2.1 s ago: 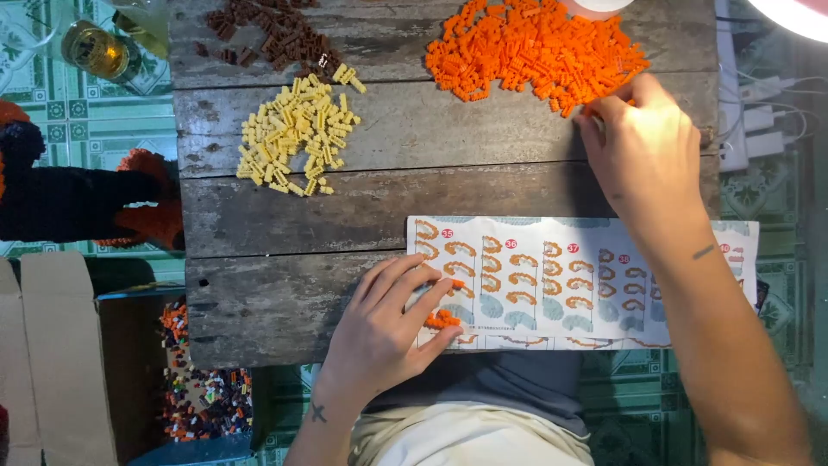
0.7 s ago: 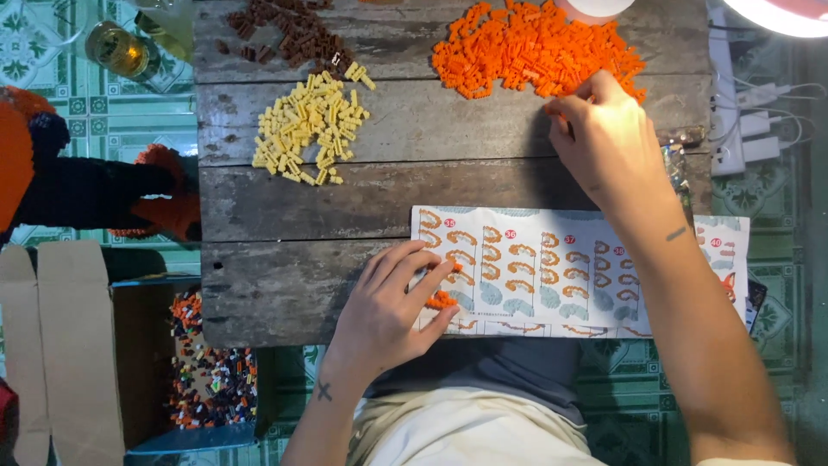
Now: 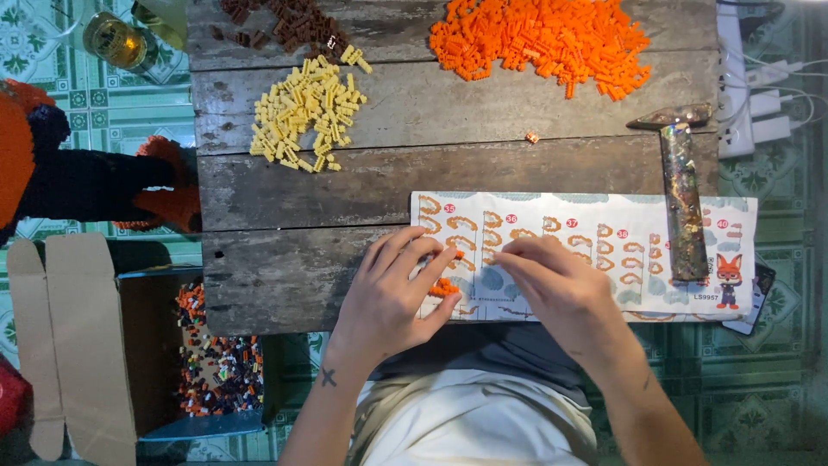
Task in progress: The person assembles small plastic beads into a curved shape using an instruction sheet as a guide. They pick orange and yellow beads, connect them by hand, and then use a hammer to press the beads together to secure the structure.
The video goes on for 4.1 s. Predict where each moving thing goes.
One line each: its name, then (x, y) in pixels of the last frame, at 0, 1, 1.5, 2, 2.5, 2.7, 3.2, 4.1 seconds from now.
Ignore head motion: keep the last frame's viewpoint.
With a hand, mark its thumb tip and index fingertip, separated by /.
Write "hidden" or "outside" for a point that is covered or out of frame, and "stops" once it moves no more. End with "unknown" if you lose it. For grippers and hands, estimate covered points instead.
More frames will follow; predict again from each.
small orange bead: (532, 136) (532, 136) (532, 136) (532, 136) (519, 196) (498, 255) (486, 259) hidden
small orange bead: (490, 256) (467, 255) (466, 255) (473, 258) (473, 256) (472, 256) hidden hidden
right hand: (510, 267)/(495, 259) (473, 266)/(469, 256) (472, 268)/(469, 259) (490, 225)/(494, 219) (523, 202)/(516, 192) (509, 259)/(501, 254) (492, 271)/(490, 260) (519, 131)/(514, 122)

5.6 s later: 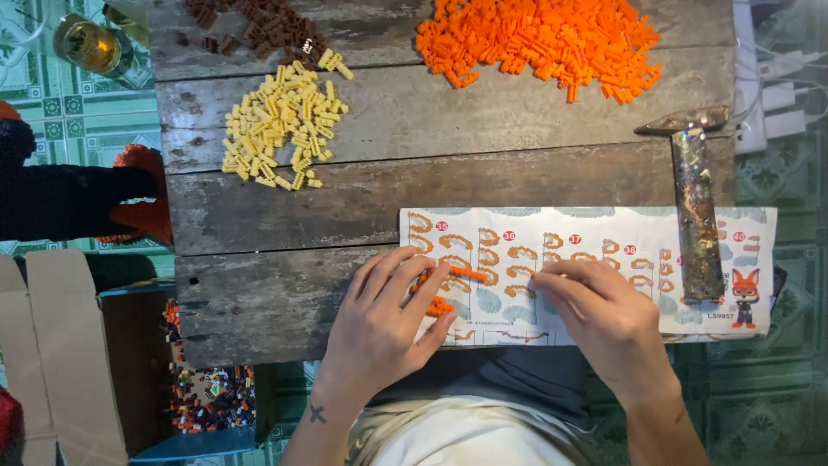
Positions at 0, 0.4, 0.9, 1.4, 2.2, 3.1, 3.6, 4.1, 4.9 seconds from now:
curved orange bead assembly: (442, 280) (460, 273) (449, 266) (445, 269) (444, 280) (517, 260) stops
small orange bead: (532, 276) (519, 284) (484, 279) (485, 278) (483, 273) hidden hidden hidden hidden
small orange bead: hidden hidden hidden hidden hidden hidden hidden (562, 201) (558, 236)
small orange bead: hidden hidden hidden hidden hidden hidden hidden (520, 185) (556, 228)
left hand: (450, 313)/(444, 264) (455, 314)/(450, 260) (471, 316)/(471, 265) (472, 316)/(473, 266) (470, 315)/(472, 262) (431, 81)/(439, 55) (437, 100)/(448, 72) (507, 185)/(522, 174) (544, 244)/(550, 222)
right hand: (544, 289)/(540, 281) (532, 303)/(529, 291) (495, 303)/(490, 290) (494, 303)/(490, 290) (496, 303)/(486, 284) (480, 46)/(469, 30) (505, 114)/(501, 98) (570, 213)/(570, 198) (560, 247)/(568, 236)

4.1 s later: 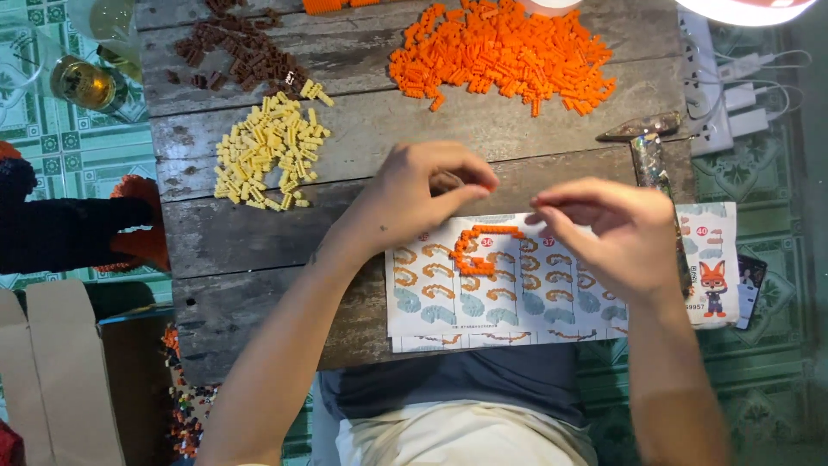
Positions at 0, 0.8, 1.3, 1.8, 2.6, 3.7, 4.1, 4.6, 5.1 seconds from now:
curved orange bead assembly: (480, 247) (480, 247) (480, 247) (480, 247) (480, 247) (480, 247) (485, 231) (447, 266) (444, 266)
small orange bead: (534, 203) (535, 235) (540, 233) (542, 232) (540, 233) (549, 259) (533, 270) (500, 281) (488, 284)
small orange bead: (493, 190) (528, 227) (535, 229) (537, 227) (536, 232) hidden hidden hidden hidden
left hand: (481, 191)/(494, 180) (518, 242)/(523, 222) (526, 247)/(525, 226) (529, 246)/(527, 226) (529, 242)/(531, 234) (499, 237)/(515, 214) (475, 296)/(478, 230) (441, 314)/(456, 268) (443, 316)/(456, 271)
right hand: (542, 213)/(541, 200) (537, 245)/(543, 235) (536, 242)/(545, 232) (541, 240)/(547, 231) (537, 241)/(550, 231) (550, 270)/(557, 249) (539, 282)/(537, 266) (510, 293)/(509, 282) (496, 289)/(496, 281)

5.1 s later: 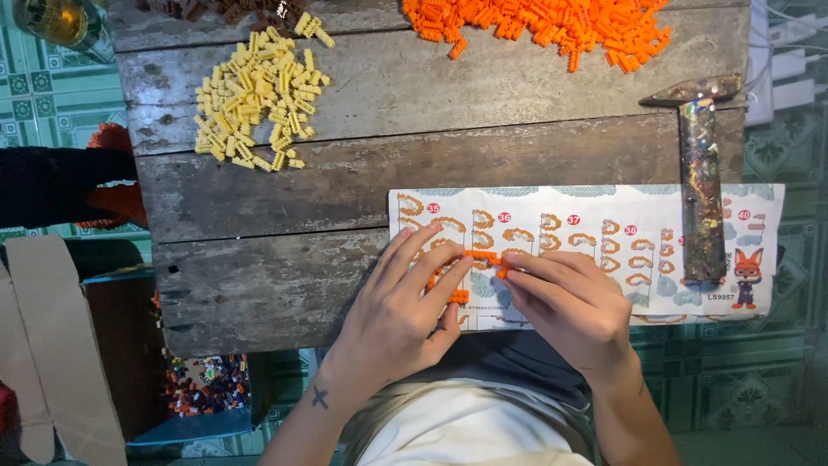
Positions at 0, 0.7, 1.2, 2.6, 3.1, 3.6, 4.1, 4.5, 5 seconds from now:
curved orange bead assembly: (462, 267) (466, 266) (464, 268) (445, 254) (479, 255) stops
left hand: (450, 305)/(468, 257) (450, 305)/(468, 256) (446, 304)/(464, 256) (466, 310)/(483, 267) (462, 298)/(469, 251) (460, 302)/(474, 246) (462, 303)/(481, 252) (463, 301)/(480, 256) (465, 305)/(475, 246)
right hand: (510, 278)/(512, 271) (512, 283)/(509, 275) (507, 291)/(501, 275) (456, 13)/(465, 12) (505, 179)/(507, 178) (536, 275)/(534, 262) (510, 278)/(516, 273) (510, 276)/(512, 269) (507, 287)/(506, 273)

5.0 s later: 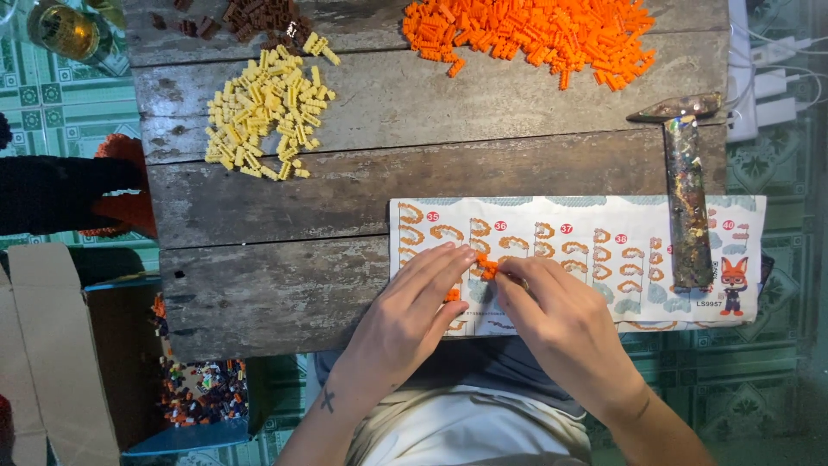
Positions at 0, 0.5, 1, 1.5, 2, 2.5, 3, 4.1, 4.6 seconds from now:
curved orange bead assembly: (479, 268) (476, 269) (509, 205) (524, 161) stops
left hand: (462, 312)/(472, 254) (466, 317)/(471, 252) (328, 363)/(328, 345) (331, 380)/(332, 362) (337, 373)/(336, 355) (339, 359)/(333, 340) (334, 359)/(329, 341) stops
right hand: (503, 295)/(501, 281) (500, 291)/(499, 282) (550, 241)/(553, 227) (351, 178)/(345, 169) (339, 142)/(338, 138) (367, 141)/(348, 128) (381, 145)/(379, 134) (324, 136)/(336, 141) (385, 145)/(385, 146)

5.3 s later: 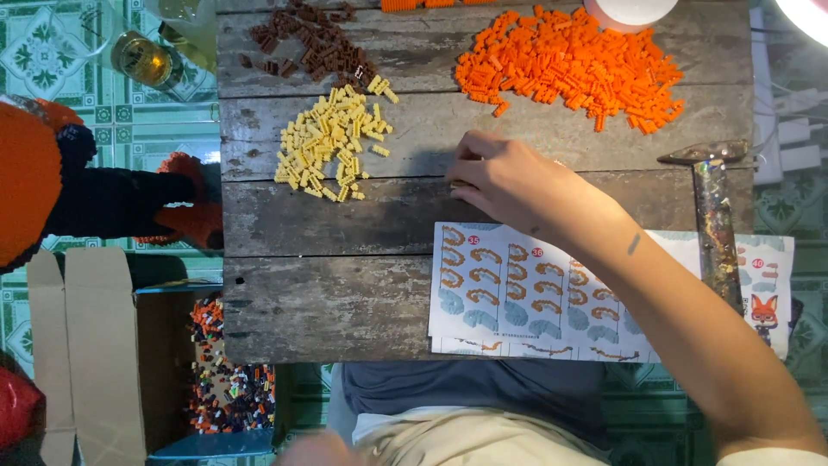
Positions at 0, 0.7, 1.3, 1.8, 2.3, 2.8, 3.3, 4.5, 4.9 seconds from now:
small yellow bead: hidden hidden (463, 182) (461, 189) (470, 182) (480, 175) (490, 167) (490, 167) hidden
small yellow bead: hidden hidden (448, 160) (448, 160) (448, 160) (447, 153) (515, 130) (518, 138) (521, 148)
small yellow bead: hidden hidden hidden hidden (391, 122) (391, 122) (391, 122) (413, 122) (493, 173)
left hand: (398, 398)/(385, 397) (368, 125)/(371, 120) (366, 118)/(360, 123) (368, 122)/(361, 122) (357, 106)/(364, 100) (383, 122)/(387, 116) (453, 163)/(455, 161) (402, 127)/(403, 122) (484, 183)/(486, 172)
right hand: (461, 194)/(455, 180) (401, 159)/(409, 150) (481, 170)/(474, 162) (462, 185)/(465, 183) (491, 207)/(496, 197) (452, 158)/(452, 151) (526, 143)/(523, 128) (520, 152)/(511, 132) (519, 162)/(515, 145)

